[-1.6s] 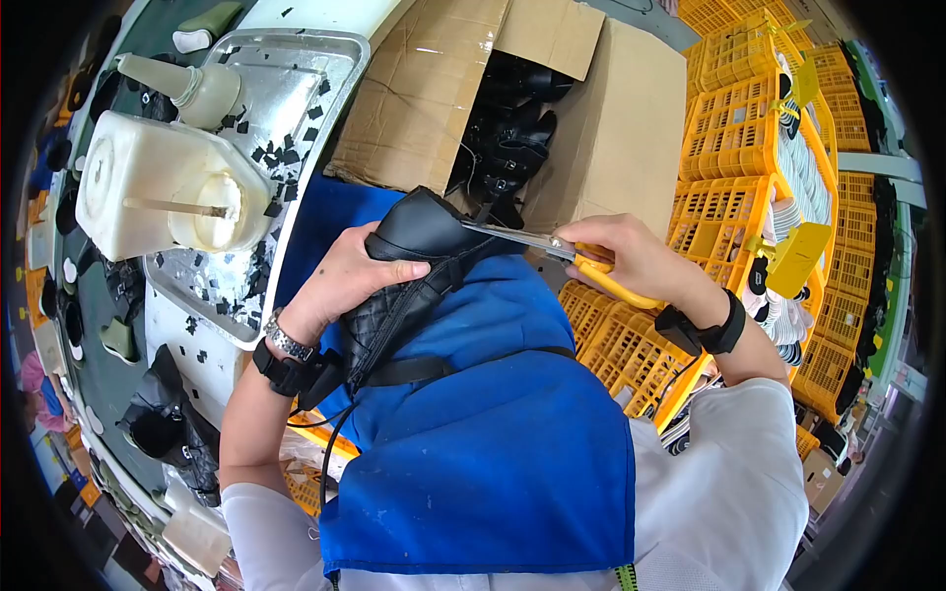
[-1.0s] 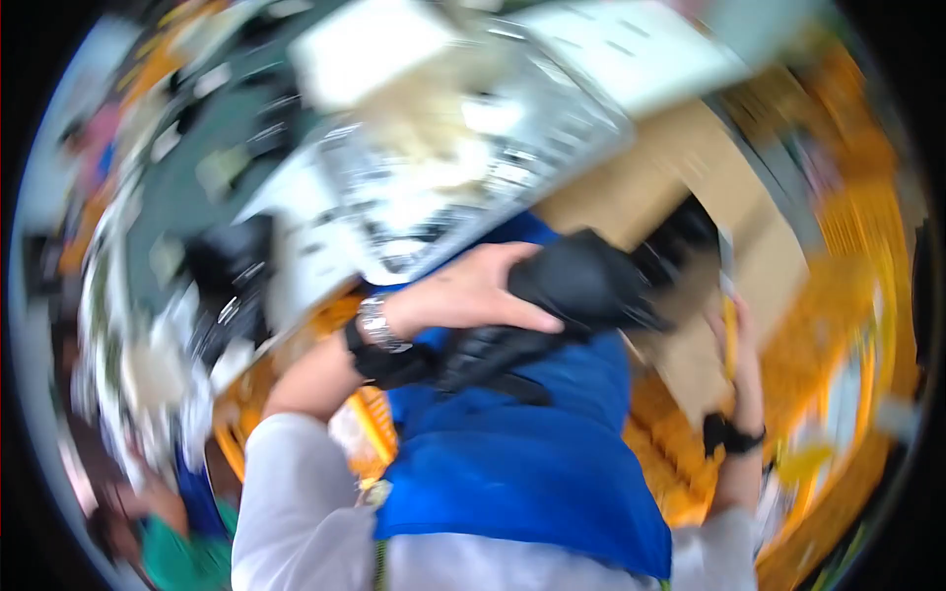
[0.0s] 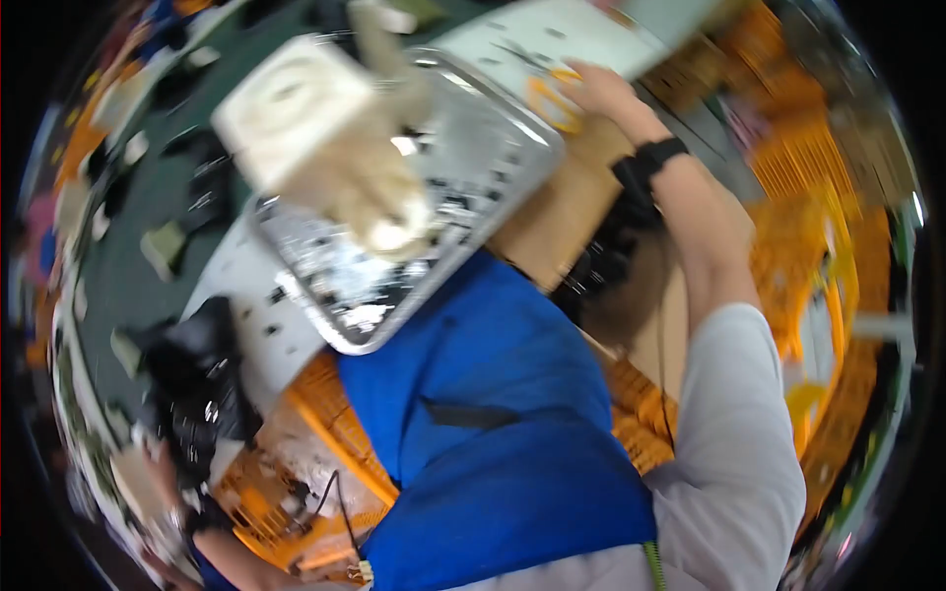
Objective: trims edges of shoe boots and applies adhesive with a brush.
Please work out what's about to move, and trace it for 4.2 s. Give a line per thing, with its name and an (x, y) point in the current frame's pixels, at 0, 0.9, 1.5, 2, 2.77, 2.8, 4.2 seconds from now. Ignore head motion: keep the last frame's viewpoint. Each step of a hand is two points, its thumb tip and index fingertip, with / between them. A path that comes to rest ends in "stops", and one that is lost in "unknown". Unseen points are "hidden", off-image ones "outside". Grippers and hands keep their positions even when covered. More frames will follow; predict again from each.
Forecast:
yellow-handled scissors: (547, 86) (584, 95) (584, 95) (584, 95) (644, 143) (663, 156) (662, 371)
black quilted boot upper: (195, 392) (202, 371) stops
black quilted boot upper: hidden (693, 257) (596, 280) (533, 312) (511, 336) (506, 341) (524, 339)
left hand: (141, 434)/(144, 436) (626, 335)/(618, 293) (590, 312)/(567, 223) (534, 297)/(538, 264) (522, 322)/(517, 288) (517, 320)/(512, 284) (542, 335)/(542, 298)
right hand: (561, 87)/(569, 68) (674, 316)/(699, 305) (549, 399)/(537, 372) (650, 265)/(633, 252) (637, 157)/(642, 130) (646, 166)/(649, 141) (651, 388)/(653, 354)

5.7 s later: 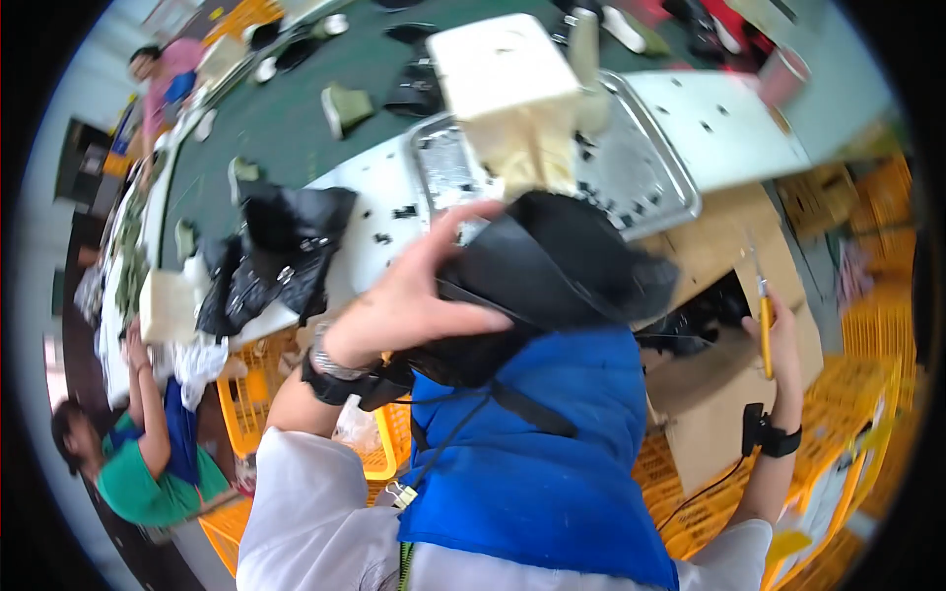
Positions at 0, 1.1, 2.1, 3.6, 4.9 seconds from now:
yellow-handled scissors: (764, 310) (715, 154) (715, 154) (760, 292) (698, 430)
black quilted boot upper: (525, 288) (402, 212) stops
black quilted boot upper: hidden hidden (755, 368) (546, 346) (582, 353)
left hand: (491, 319)/(479, 209) (398, 258)/(357, 204) (759, 372)/(742, 359) (552, 326)/(554, 315) (602, 346)/(590, 328)
right hand: (745, 322)/(759, 287) (640, 325)/(635, 326) (694, 428)/(715, 444) (743, 286)/(748, 274) (676, 439)/(693, 409)

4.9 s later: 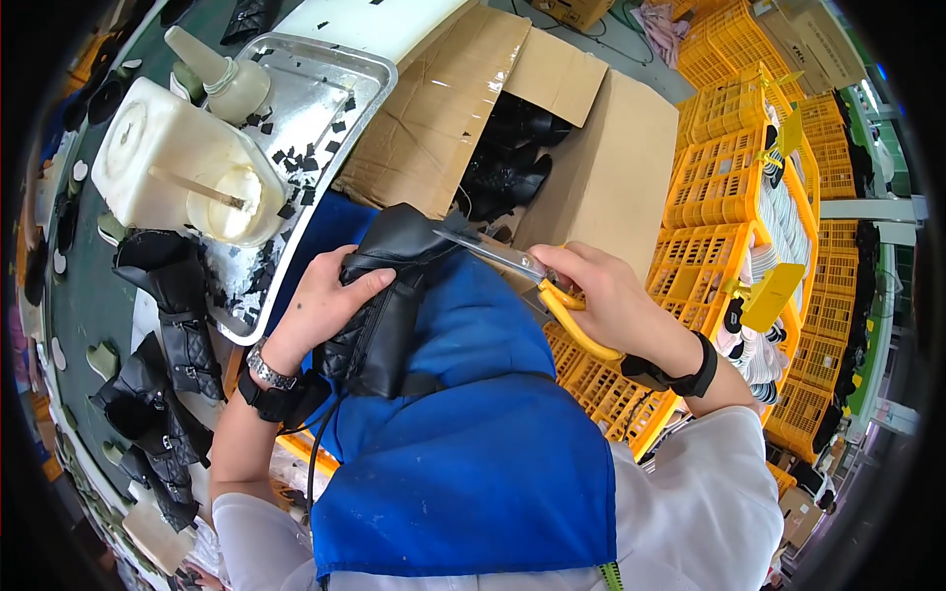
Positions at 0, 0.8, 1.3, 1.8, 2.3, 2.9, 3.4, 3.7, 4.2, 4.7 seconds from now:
yellow-handled scissors: (544, 284) (547, 296) (578, 153) (420, 18) (405, 8) stops
black quilted boot upper: (384, 295) (392, 294) (314, 268) (158, 468) (160, 403) (204, 417) (196, 425) (223, 428) (194, 371) (194, 358)
left hand: (391, 276)/(378, 265) (398, 276)/(380, 263) (293, 314)/(285, 272) (209, 521)/(163, 498) (228, 438)/(161, 437) (269, 451)/(160, 417) (232, 460)/(172, 430) (266, 458)/(190, 386) (241, 432)/(161, 364) (223, 432)/(185, 377)
right hand: (548, 299)/(537, 259) (542, 314)/(540, 291) (570, 163)/(569, 133) (429, 29)/(419, 14) (247, 469)/(184, 435) (270, 460)/(252, 447) (194, 379)/(184, 385) (218, 393)/(201, 394) (229, 297)/(201, 278) (220, 198)/(218, 164)

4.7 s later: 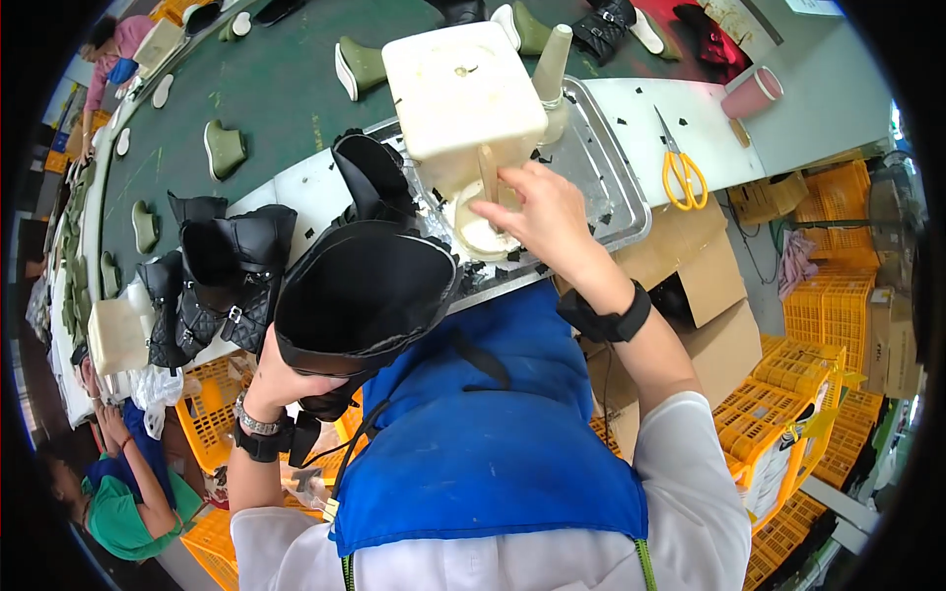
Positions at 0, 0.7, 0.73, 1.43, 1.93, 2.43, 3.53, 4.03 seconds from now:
wooden glue brush: (489, 185) (563, 203) (564, 200) (516, 208) (481, 157) (494, 158) (436, 224) (421, 246)
black quilted boot upper: (359, 303) (397, 311) (399, 313) (392, 316) (380, 292) (355, 256) (313, 231) (298, 219)
left hand: (345, 382)/(332, 306) (349, 387)/(366, 314) (349, 387)/(368, 314) (342, 389)/(363, 302) (360, 363)/(315, 273) (335, 325)/(289, 266) (307, 295)/(266, 258) (299, 284)/(253, 247)
right hand: (487, 208)/(503, 179) (556, 196)/(558, 195) (559, 192)/(562, 192) (488, 219)/(492, 213) (453, 171)/(456, 166) (476, 157)/(471, 161) (417, 232)/(420, 219) (408, 247)/(407, 239)

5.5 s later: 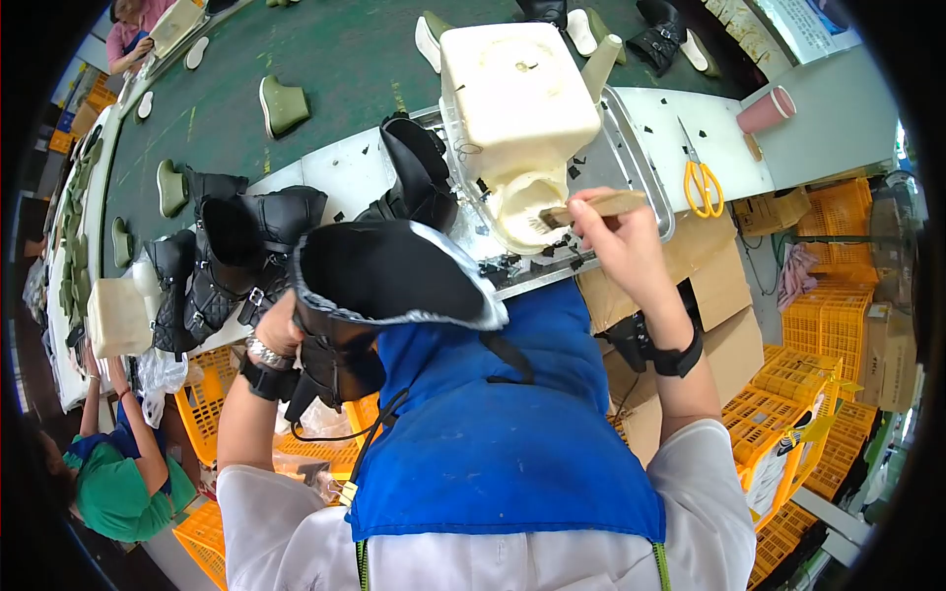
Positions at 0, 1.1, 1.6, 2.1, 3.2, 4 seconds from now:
wooden glue brush: (588, 210) (511, 193) (501, 193) (663, 142) (663, 208) (583, 199)
black quilted boot upper: (414, 180) (414, 180) (414, 180) (414, 180) (414, 180) (298, 197)
black quilted boot upper: (377, 295) (427, 305) (419, 315) (296, 177) (425, 48) (425, 48)
left hand: (325, 317)/(342, 300) (409, 317)/(407, 318) (385, 322)/(378, 306) (256, 225)/(291, 184) (375, 193)/(341, 72) (311, 258)/(272, 188)
right hand: (573, 209)/(567, 209) (489, 213)/(496, 209) (482, 211)/(489, 204) (685, 121)/(655, 131) (666, 195)/(646, 198) (574, 193)/(575, 195)

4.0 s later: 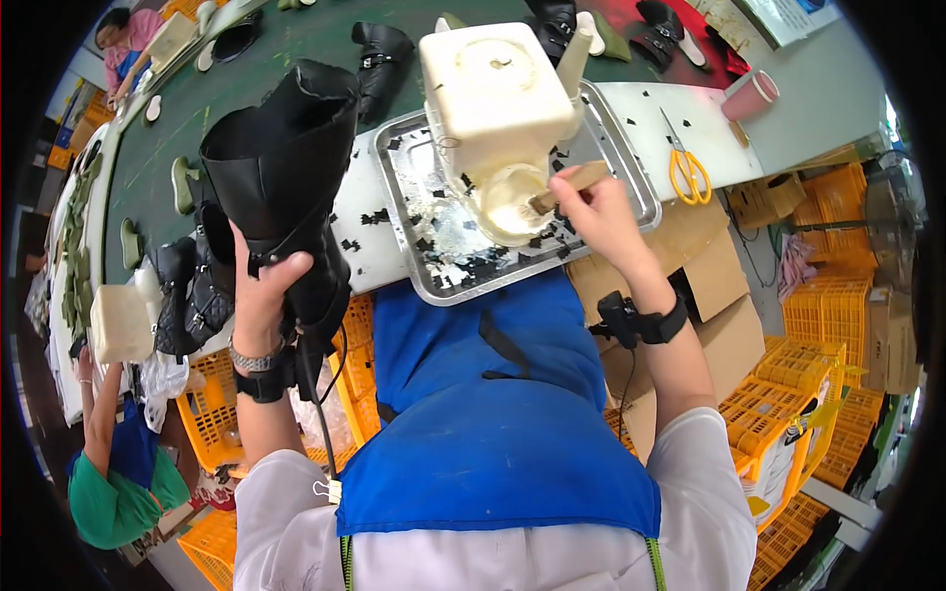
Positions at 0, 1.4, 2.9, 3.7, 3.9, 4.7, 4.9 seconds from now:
wooden glue brush: (565, 189) (601, 172) (522, 131) (508, 117) (526, 120) (502, 157) (503, 162)
black quilted boot upper: (288, 192) (431, 313) (432, 265) (427, 262) (419, 252) (365, 207) (362, 207)
left hand: (303, 254)/(266, 191) (366, 384)/(405, 334) (397, 354)/(399, 268) (397, 344)/(389, 276) (400, 334)/(384, 259) (360, 284)/(323, 212) (359, 284)/(324, 211)
right hand: (555, 183)/(557, 187) (586, 165)/(579, 173) (494, 137)/(501, 145) (481, 119)/(486, 132) (496, 118)/(497, 130) (477, 157)/(478, 157) (470, 162)/(474, 157)

